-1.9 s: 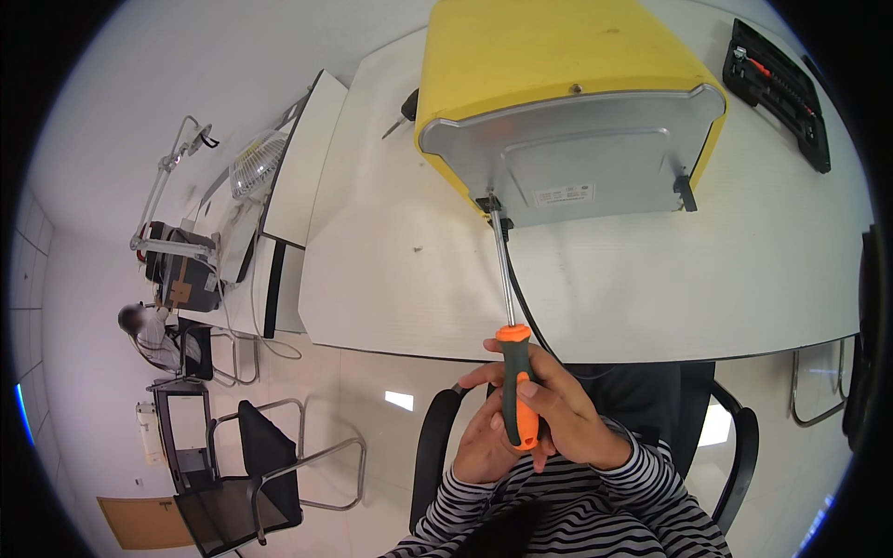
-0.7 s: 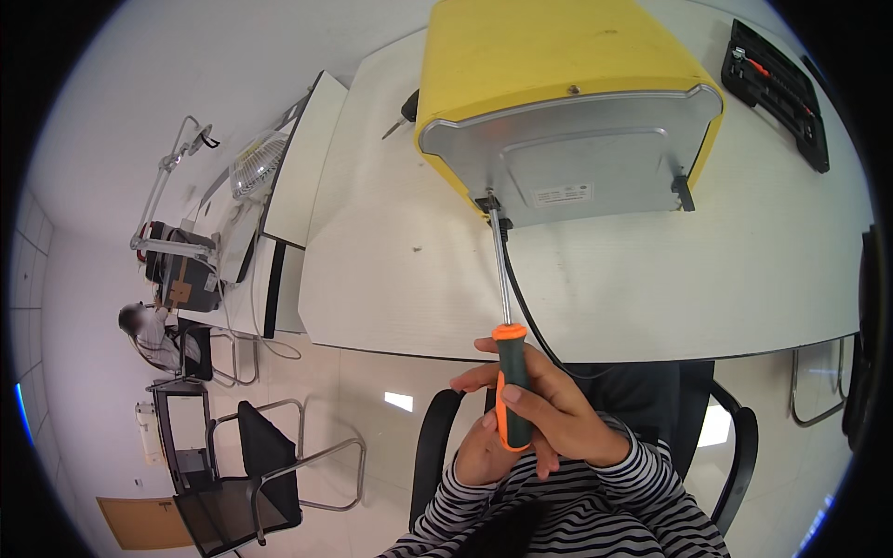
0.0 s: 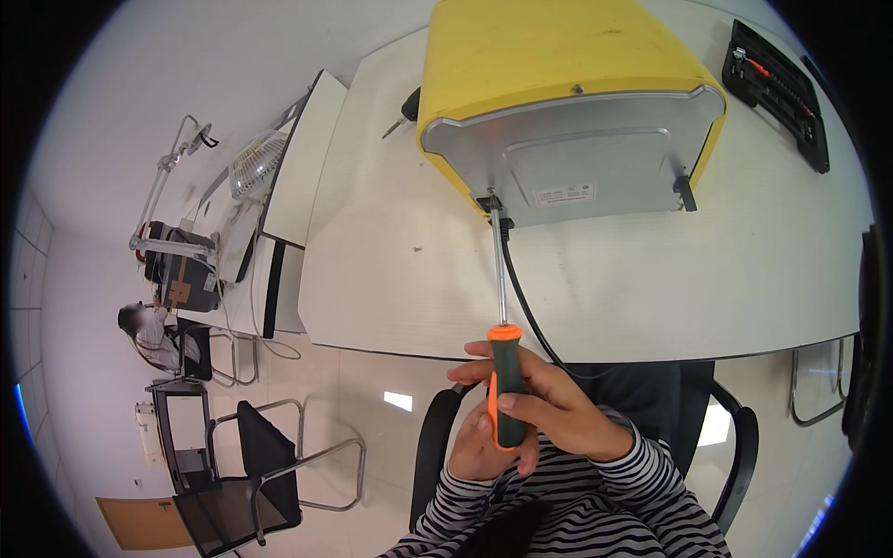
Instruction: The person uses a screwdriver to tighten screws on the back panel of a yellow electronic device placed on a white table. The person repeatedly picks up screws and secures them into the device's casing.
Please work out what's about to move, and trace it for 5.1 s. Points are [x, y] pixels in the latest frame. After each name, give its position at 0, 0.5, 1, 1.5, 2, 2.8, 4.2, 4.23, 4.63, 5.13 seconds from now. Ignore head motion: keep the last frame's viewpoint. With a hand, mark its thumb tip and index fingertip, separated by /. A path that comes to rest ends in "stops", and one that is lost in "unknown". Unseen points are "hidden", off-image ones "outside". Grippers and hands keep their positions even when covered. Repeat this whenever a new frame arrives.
left hand: [474, 420]/[527, 391] [470, 414]/[525, 391] [513, 426]/[491, 387] [521, 423]/[500, 391] [515, 417]/[498, 381] [516, 417]/[495, 379] [522, 420]/[502, 391] [523, 420]/[502, 390] [482, 409]/[533, 391] [531, 431]/[482, 390]
right hand: [499, 399]/[475, 348] [494, 399]/[472, 348] [492, 407]/[473, 358] [501, 384]/[478, 351] [499, 382]/[478, 348] [497, 383]/[477, 348] [502, 382]/[479, 345] [502, 382]/[479, 345] [507, 383]/[480, 346] [494, 406]/[483, 351]

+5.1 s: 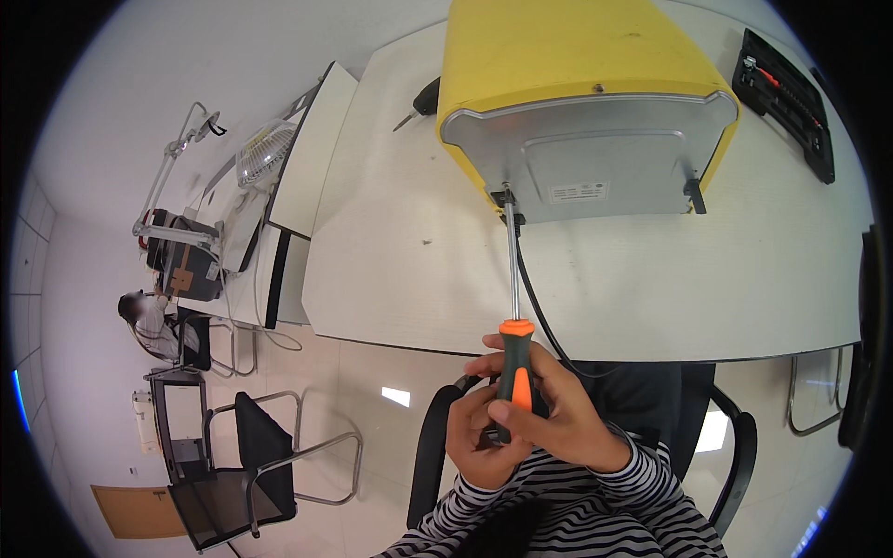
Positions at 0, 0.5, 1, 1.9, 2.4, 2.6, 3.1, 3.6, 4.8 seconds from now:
left hand: [537, 428]/[488, 386] [506, 434]/[525, 392] [496, 428]/[549, 406] [499, 429]/[528, 389] [533, 408]/[491, 388] [510, 422]/[492, 382] [508, 422]/[499, 381] [469, 409]/[531, 398] [506, 410]/[467, 388]
right hand: [502, 402]/[492, 345] [510, 392]/[486, 345] [516, 381]/[490, 337] [507, 388]/[485, 343] [504, 387]/[488, 343] [501, 384]/[478, 346] [500, 395]/[483, 338] [502, 383]/[478, 345] [493, 386]/[476, 337]

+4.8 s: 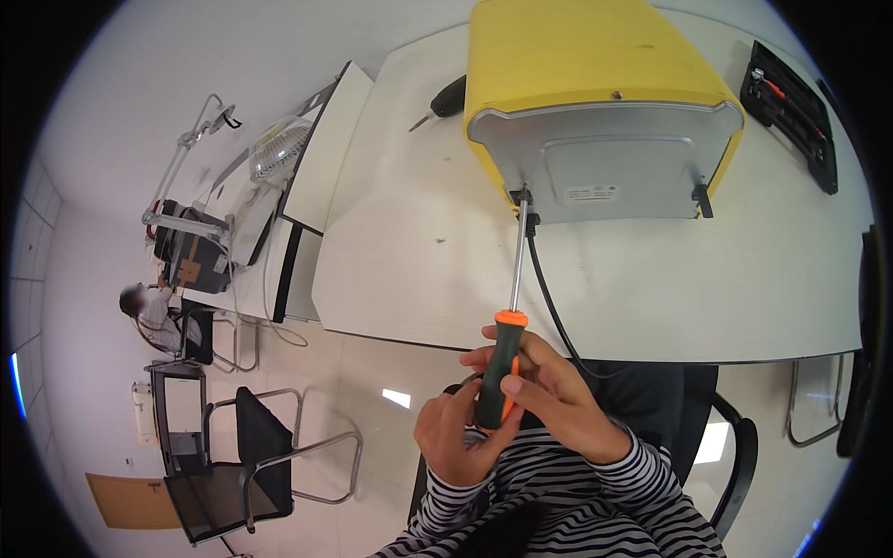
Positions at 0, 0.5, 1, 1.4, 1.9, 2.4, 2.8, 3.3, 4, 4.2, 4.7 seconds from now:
left hand: [515, 407]/[477, 384] [464, 408]/[517, 380] [496, 395]/[463, 373] [459, 383]/[505, 364] [511, 394]/[472, 370] [465, 392]/[517, 370] [502, 398]/[491, 370] [511, 407]/[497, 369] [530, 398]/[489, 371] [523, 403]/[506, 372] [522, 409]/[509, 380]
right hand: [505, 380]/[488, 333] [510, 372]/[483, 334] [496, 379]/[481, 329] [509, 365]/[487, 324] [504, 373]/[486, 319] [507, 366]/[490, 319] [508, 365]/[487, 319] [509, 368]/[493, 317] [513, 365]/[495, 315] [514, 364]/[496, 317] [518, 358]/[497, 319]

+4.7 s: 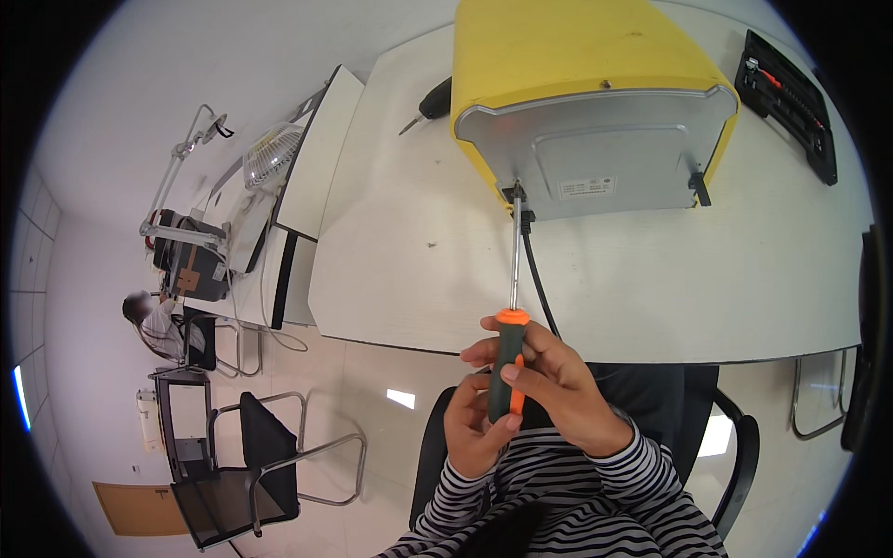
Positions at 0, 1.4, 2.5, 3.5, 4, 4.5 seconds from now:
orange and dark green screwdriver: [512, 317] [534, 397] [530, 421] [431, 452] [445, 472] [446, 472]
left hand: [515, 413]/[503, 384] [430, 257]/[431, 242] [446, 271]/[450, 261] [353, 368]/[346, 361] [363, 369]/[354, 361] [365, 370]/[358, 362]
right hand: [508, 364]/[487, 324] [524, 426]/[506, 412] [531, 444]/[524, 423] [514, 450]/[509, 416] [521, 459]/[516, 424] [521, 458]/[515, 421]

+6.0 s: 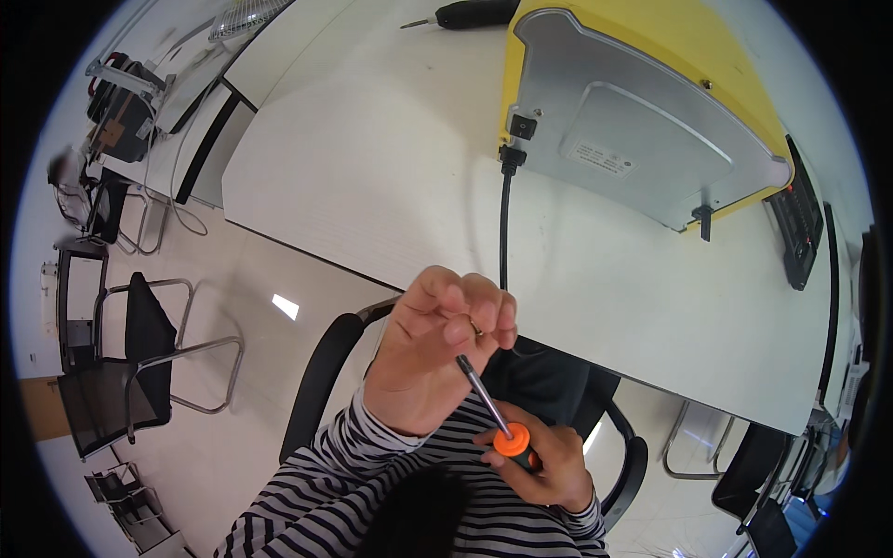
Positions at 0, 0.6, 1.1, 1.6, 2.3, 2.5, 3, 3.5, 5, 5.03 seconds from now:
orange and dark green screwdriver: [508, 434] [534, 431] [535, 427] [530, 429] [642, 372] [645, 353] [647, 339] [647, 333] [644, 326] [645, 326]
small metal screw: [477, 331] [524, 352] [523, 344] [523, 333] [702, 235] [700, 219] [704, 213] [705, 208] hidden hidden
left hand: [455, 331]/[448, 297] [505, 360]/[501, 326] [503, 348]/[503, 314] [500, 336]/[501, 313] [554, 422]/[571, 386] [551, 442]/[567, 419] [563, 436]/[576, 415] [560, 435]/[572, 413] [575, 416]/[589, 384] [579, 418]/[591, 380]
right hand: [493, 452]/[498, 400] [504, 447]/[517, 399] [504, 447]/[516, 398] [508, 453]/[496, 410] [630, 388]/[600, 353] [636, 368]/[602, 337] [645, 351]/[613, 319] [648, 342]/[608, 314] [625, 393]/[617, 329] [626, 394]/[620, 330]

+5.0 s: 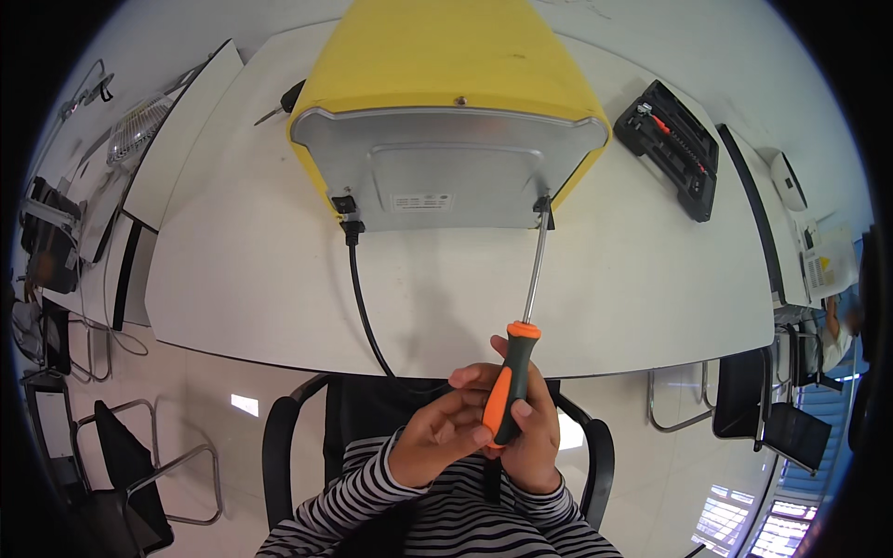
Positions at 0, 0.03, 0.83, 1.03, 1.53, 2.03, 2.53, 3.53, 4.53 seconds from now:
orange and dark green screwdriver: [523, 331] [524, 331] [521, 330] [513, 319] [512, 318] [521, 304] [542, 331] [532, 319] [532, 321]
left hand: [487, 431]/[496, 398] [490, 432]/[496, 394] [484, 426]/[491, 398] [484, 425]/[466, 383] [469, 420]/[486, 398] [484, 416]/[453, 382] [491, 437]/[482, 399] [496, 431]/[483, 395] [501, 429]/[509, 390]
right hand: [518, 398]/[498, 342] [519, 399]/[503, 342] [507, 399]/[502, 335] [487, 413]/[510, 343] [498, 386]/[484, 333] [479, 394]/[493, 327] [511, 414]/[508, 348] [514, 407]/[501, 341] [514, 391]/[512, 330]

